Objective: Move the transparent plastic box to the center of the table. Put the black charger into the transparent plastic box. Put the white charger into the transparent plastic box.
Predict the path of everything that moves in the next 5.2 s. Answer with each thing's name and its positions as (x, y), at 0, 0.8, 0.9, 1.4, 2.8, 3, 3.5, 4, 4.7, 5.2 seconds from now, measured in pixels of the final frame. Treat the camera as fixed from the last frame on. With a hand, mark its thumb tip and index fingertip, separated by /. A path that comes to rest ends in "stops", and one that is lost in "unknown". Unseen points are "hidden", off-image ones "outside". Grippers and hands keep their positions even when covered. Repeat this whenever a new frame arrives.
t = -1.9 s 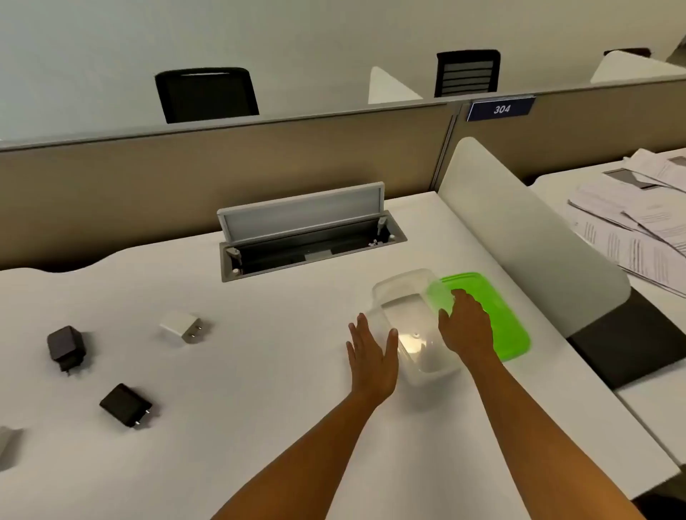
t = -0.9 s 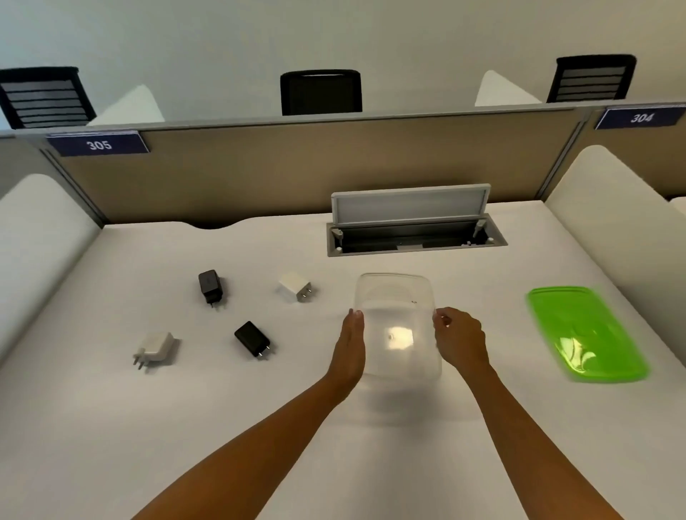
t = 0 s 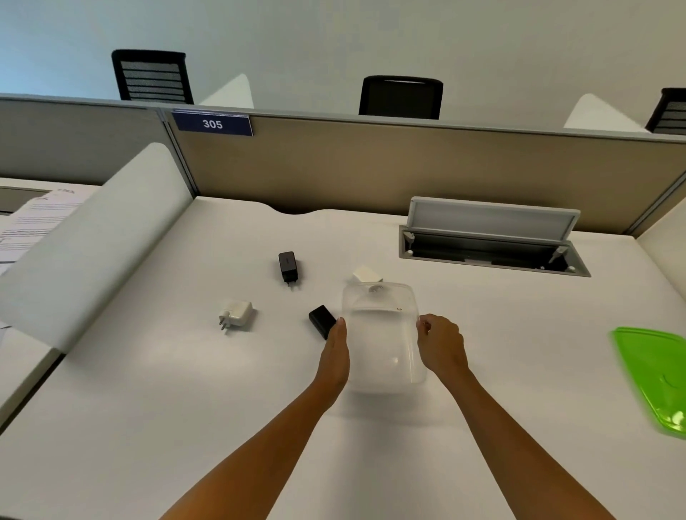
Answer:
transparent plastic box: (382, 336) (370, 328) stops
flat black charger: (323, 321) (323, 321) (323, 321) (324, 332) (361, 370) (360, 367) stops
white square charger: (368, 277) (368, 277) (368, 277) (368, 277) (368, 277) (368, 277) (368, 277) (368, 277) (405, 250) (356, 328)
left hand: (338, 319)/(343, 319) (292, 371)/(281, 344) (293, 371)/(282, 344) (291, 369)/(282, 344) (367, 379)/(342, 324) (363, 374)/(337, 320) (317, 330)/(304, 308) (309, 338)/(303, 323) (306, 336)/(308, 321) (330, 327)/(331, 318)
right hand: (424, 320)/(419, 327) (311, 297)/(309, 286) (308, 308)/(307, 294) (315, 317)/(313, 310) (373, 377)/(367, 358) (374, 367)/(362, 356) (386, 260)/(381, 259) (374, 265)/(348, 270) (397, 266)/(404, 245) (353, 343)/(355, 319)

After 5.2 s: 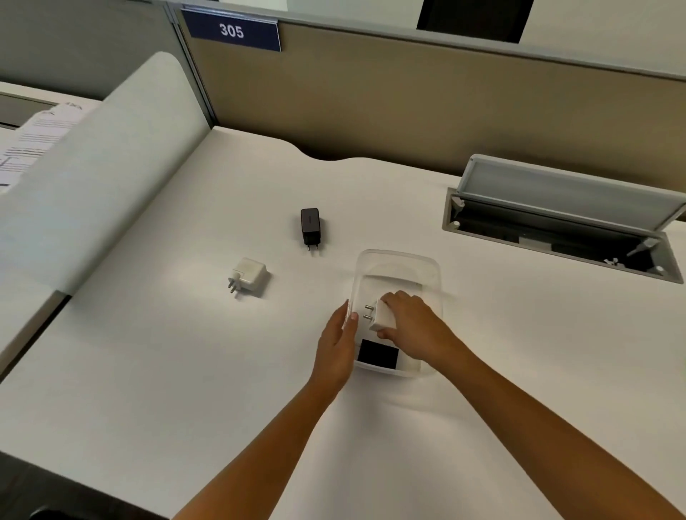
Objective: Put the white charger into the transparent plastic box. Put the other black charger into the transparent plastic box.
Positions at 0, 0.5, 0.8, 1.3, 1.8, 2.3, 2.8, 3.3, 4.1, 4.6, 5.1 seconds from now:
white charger with plug adapter: (249, 274) (249, 274) (249, 274) (249, 274) (248, 277) (305, 257) (388, 288) (385, 292) (383, 298) stops
left hand: (352, 313)/(354, 299) (348, 309)/(350, 294) (330, 307)/(331, 293) (281, 322)/(274, 299) (281, 322)/(275, 298) (286, 324)/(276, 299) (346, 305)/(343, 288) (352, 304)/(351, 286) (346, 302)/(348, 290) (308, 307)/(298, 281) (308, 305)/(296, 280)
right hand: (376, 333)/(382, 304) (386, 327)/(382, 311) (387, 309)/(385, 292) (302, 263)/(295, 247) (267, 272)/(240, 264) (303, 272)/(306, 244) (389, 279)/(399, 296) (382, 303)/(389, 281) (408, 288)/(389, 275) (369, 217)/(355, 214) (330, 223)/(304, 217)

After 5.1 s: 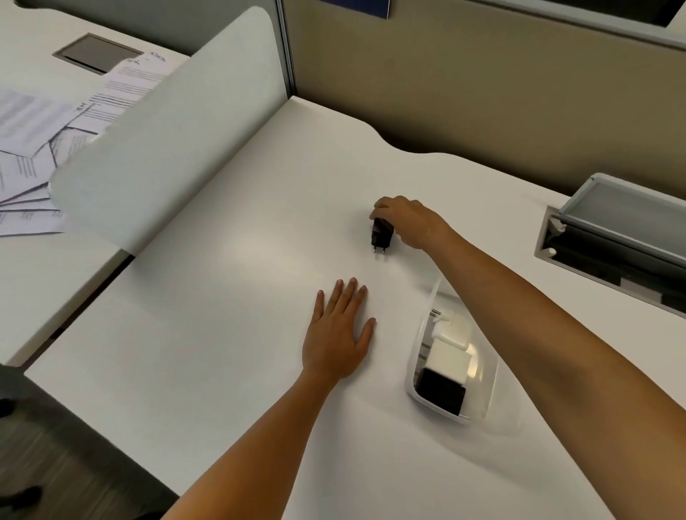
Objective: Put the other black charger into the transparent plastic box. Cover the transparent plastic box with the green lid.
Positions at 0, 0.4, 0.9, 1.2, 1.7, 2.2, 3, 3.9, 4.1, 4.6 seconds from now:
green plastic lid: hidden hidden hidden outside outside outside outside outside outside (631, 363)
black charger with round pins: (382, 232) (410, 228) (490, 281) (470, 299) (462, 305) (473, 309) stops
left hand: (370, 317)/(359, 284) (370, 318)/(361, 285) (392, 303)/(385, 288) (432, 312)/(429, 292) (429, 312)/(428, 291) (434, 313)/(429, 289) outside (678, 438)/outside (669, 431)/(683, 397) (632, 379)/(632, 345)
right hand: (406, 228)/(378, 215) (417, 239)/(417, 223) (492, 301)/(503, 276) (489, 322)/(492, 296) (486, 324)/(478, 303) (565, 341)/(554, 318) outside outside outside outside

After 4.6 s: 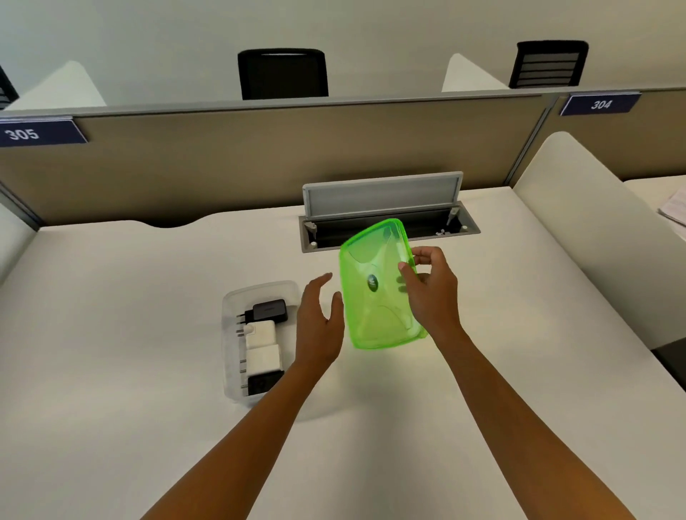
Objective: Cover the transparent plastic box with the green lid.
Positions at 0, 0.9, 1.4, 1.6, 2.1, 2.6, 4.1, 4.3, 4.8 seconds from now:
transparent plastic box: (263, 341) (263, 341) (263, 341) (263, 341) (263, 341) (267, 345) (286, 351) stops
green plastic lid: (379, 285) (281, 337) (285, 343) (286, 345) (286, 349) (283, 343) (301, 343) stops
left hand: (335, 294)/(329, 275) (227, 342)/(215, 321) (222, 292)/(223, 301) (224, 284)/(225, 306) (227, 286)/(220, 309) (218, 305)/(224, 330) (219, 320)/(214, 345) (226, 316)/(226, 349) (228, 315)/(232, 340)
right hand: (406, 264)/(413, 254) (299, 318)/(304, 301) (293, 273)/(299, 288) (294, 265)/(299, 287) (301, 267)/(304, 285) (301, 282)/(306, 304) (331, 282)/(339, 303) (349, 309)/(345, 337) (348, 315)/(342, 344)

